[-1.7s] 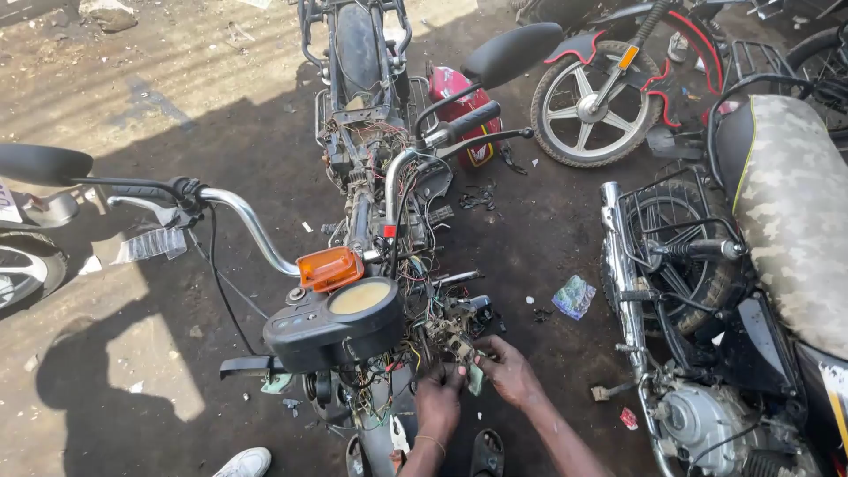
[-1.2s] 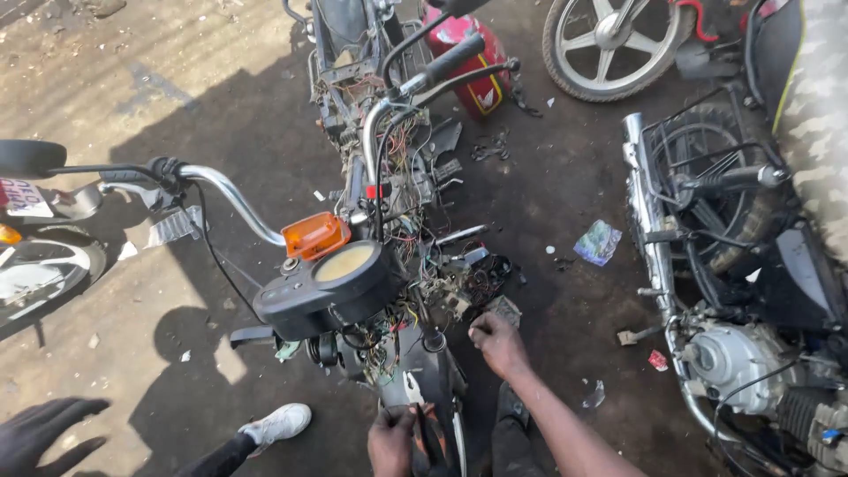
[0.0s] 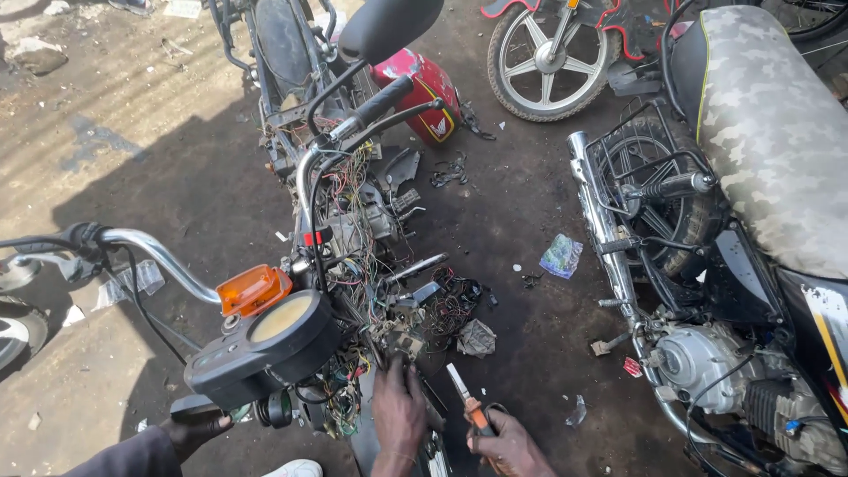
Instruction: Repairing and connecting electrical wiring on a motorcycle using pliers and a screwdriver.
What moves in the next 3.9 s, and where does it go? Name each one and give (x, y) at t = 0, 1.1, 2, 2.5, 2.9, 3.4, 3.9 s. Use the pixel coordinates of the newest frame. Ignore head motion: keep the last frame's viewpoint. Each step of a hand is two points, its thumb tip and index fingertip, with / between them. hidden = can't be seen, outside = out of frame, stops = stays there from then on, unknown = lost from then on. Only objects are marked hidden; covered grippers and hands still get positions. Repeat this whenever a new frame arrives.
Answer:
orange-handled pliers: (473, 409) (442, 374) (446, 379) (476, 366) (491, 362) (453, 324) (455, 311)
left hand: (411, 368)/(402, 354) (427, 352)/(424, 348) (427, 349)/(431, 347) (424, 344)/(428, 344) (426, 360)/(432, 345) (434, 362)/(440, 336) (425, 335)/(432, 332)
right hand: (469, 440)/(462, 419) (451, 406)/(442, 390) (454, 408)/(449, 401) (476, 387)/(469, 375) (487, 385)/(483, 373) (442, 348)/(444, 332) (448, 336)/(448, 323)

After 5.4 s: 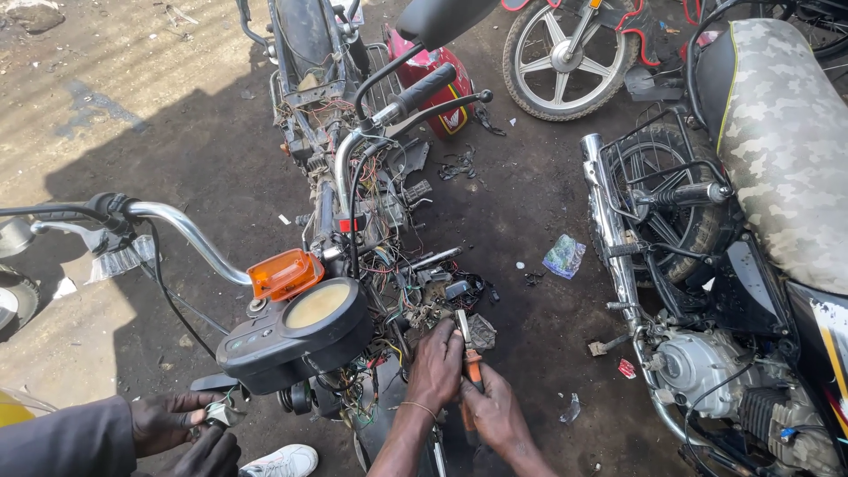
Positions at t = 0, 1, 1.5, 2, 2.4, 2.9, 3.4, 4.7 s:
orange-handled pliers: (470, 355) (474, 355) (434, 442) (415, 437) (396, 433) stops
small pale green electrical part: hidden hidden hidden hidden hidden hidden (448, 378) (446, 358)
left hand: (457, 333)/(455, 346) (455, 334)/(458, 339) (461, 355)/(461, 353) (445, 359)/(452, 348) (442, 355)/(452, 350) (442, 334)/(423, 323) (449, 356)/(443, 358) (455, 357)/(430, 359)
right hand: (462, 380)/(462, 388) (465, 369)/(467, 371) (426, 458)/(430, 433) unknown

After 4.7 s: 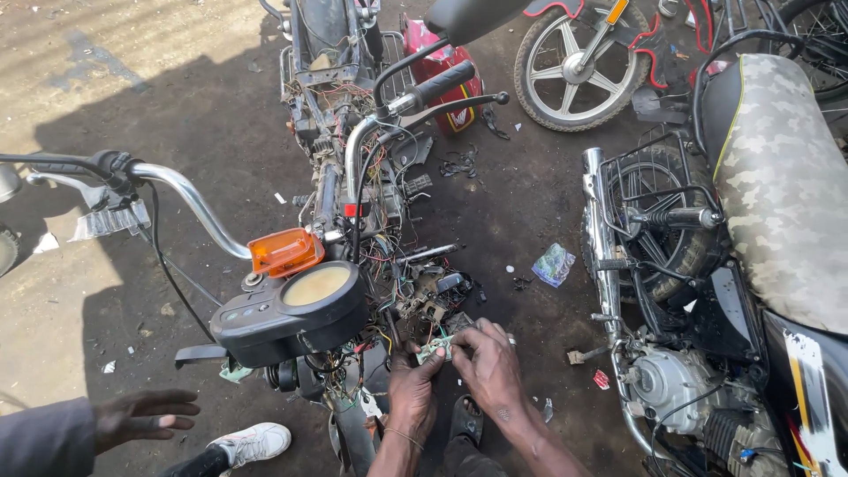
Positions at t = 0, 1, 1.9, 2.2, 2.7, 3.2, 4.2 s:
small pale green electrical part: (433, 350) (436, 339) (450, 327) (448, 328) (437, 335) (431, 340) (431, 342)
left hand: (442, 350)/(417, 350) (443, 348)/(421, 332) (448, 333)/(442, 328) (446, 333)/(439, 324) (445, 342)/(439, 322) (445, 344)/(436, 330) (440, 348)/(430, 333)

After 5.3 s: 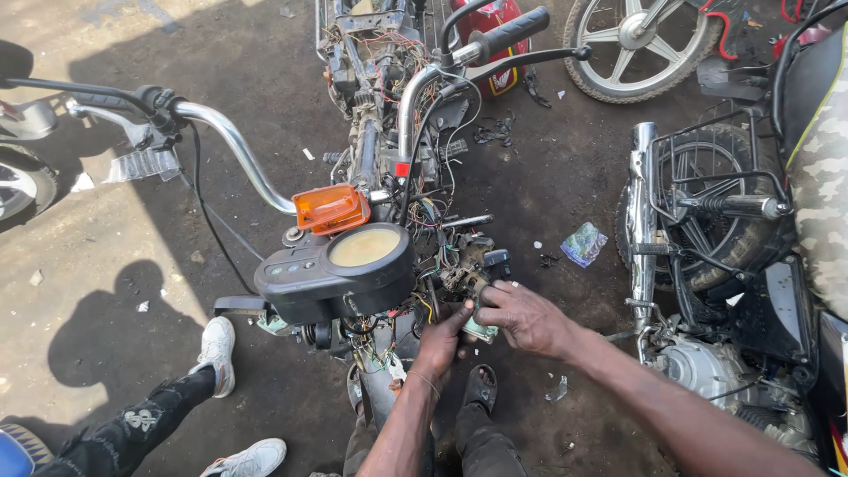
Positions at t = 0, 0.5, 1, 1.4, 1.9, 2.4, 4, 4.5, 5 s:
green-handled screwdriver: hidden hidden hidden hidden hidden hidden (438, 318) (437, 311) (529, 332)
small pale green electrical part: (480, 329) (477, 326) (474, 324) (484, 321) (460, 321) (460, 295) (464, 285) stops
bundle of wires with connectors: (466, 278) (469, 281) (466, 280) (482, 280) (461, 273) (451, 261) hidden hidden (397, 299)
left hand: (472, 304)/(471, 311) (468, 306)/(467, 309) (469, 300)/(471, 312) (476, 308)/(490, 312) (450, 306)/(463, 312) (450, 315)/(452, 316) unknown
right hand: (486, 317)/(484, 325) (491, 311)/(493, 316) (485, 318)/(488, 320) (507, 282)/(507, 283) (464, 282)/(465, 270) (466, 258)/(461, 252) (448, 341)/(445, 341) (437, 318)/(434, 317) (525, 332)/(520, 325)

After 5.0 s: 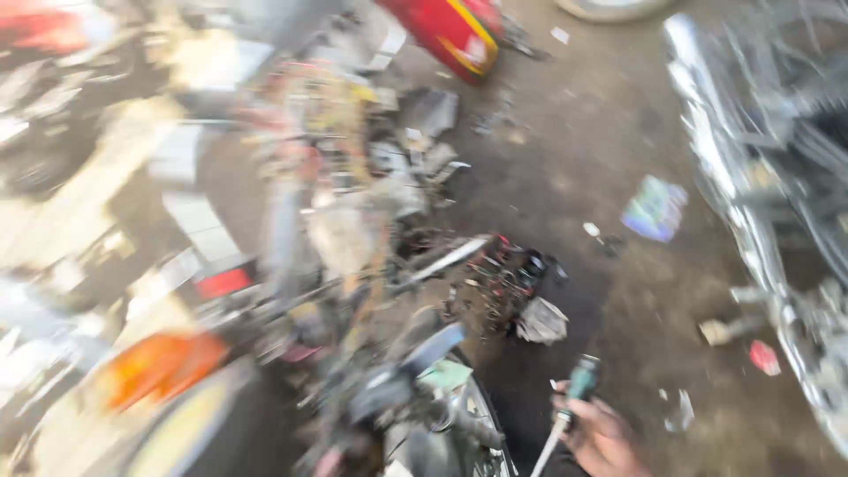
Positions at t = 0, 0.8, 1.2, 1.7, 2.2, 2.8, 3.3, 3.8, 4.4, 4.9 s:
green-handled screwdriver: (567, 415) hidden hidden outside outside outside outside outside outside outside
bundle of wires with connectors: (384, 391) (349, 440) (340, 423) (339, 421) (334, 415) (329, 409) (335, 400) (336, 404) (338, 401) (335, 412)
left hand: (347, 432)/(358, 423) (301, 458)/(291, 461) (302, 461)/(293, 469) (304, 454)/(310, 453) (303, 450)/(309, 453) (306, 447)/(311, 447) (303, 428)/(304, 427) (301, 426)/(300, 430) (310, 428)/(307, 435) (305, 446)/(296, 444)
right hand: (569, 404)/(559, 392) outside outside outside outside outside outside outside outside outside

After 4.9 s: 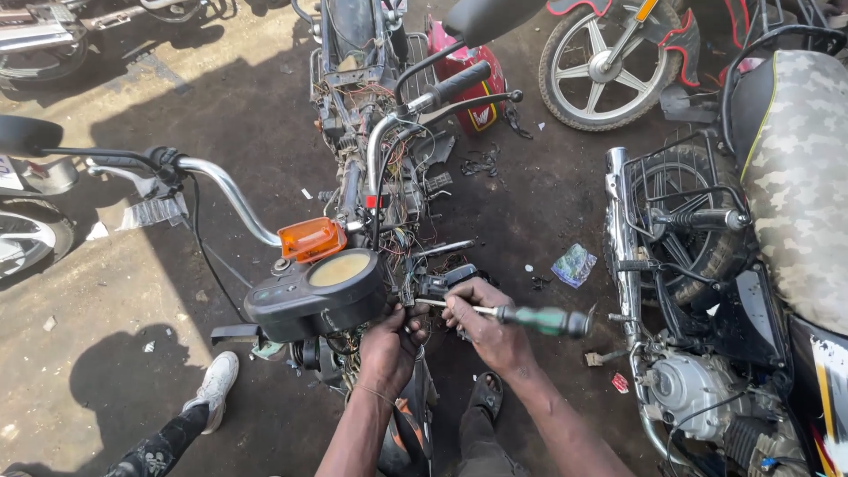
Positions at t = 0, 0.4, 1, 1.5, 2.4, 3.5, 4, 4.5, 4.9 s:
green-handled screwdriver: (506, 313) (488, 306) (514, 329) (458, 377) (484, 365) (486, 274) (544, 321) (500, 326) (499, 293)
left hand: (402, 307)/(399, 304) (400, 304)/(408, 304) (415, 310)/(408, 291) (409, 311)/(405, 293) (405, 308)/(404, 293) (402, 296)/(405, 289) (393, 299)/(396, 304) (415, 294)/(407, 293) (414, 296)/(410, 291)
right hand: (450, 299)/(445, 300) (439, 294)/(430, 299) (455, 308)/(445, 309) (426, 334)/(421, 322) (446, 325)/(435, 318) (438, 287)/(434, 295) (490, 310)/(480, 322) (471, 331)/(473, 327) (506, 303)/(495, 284)

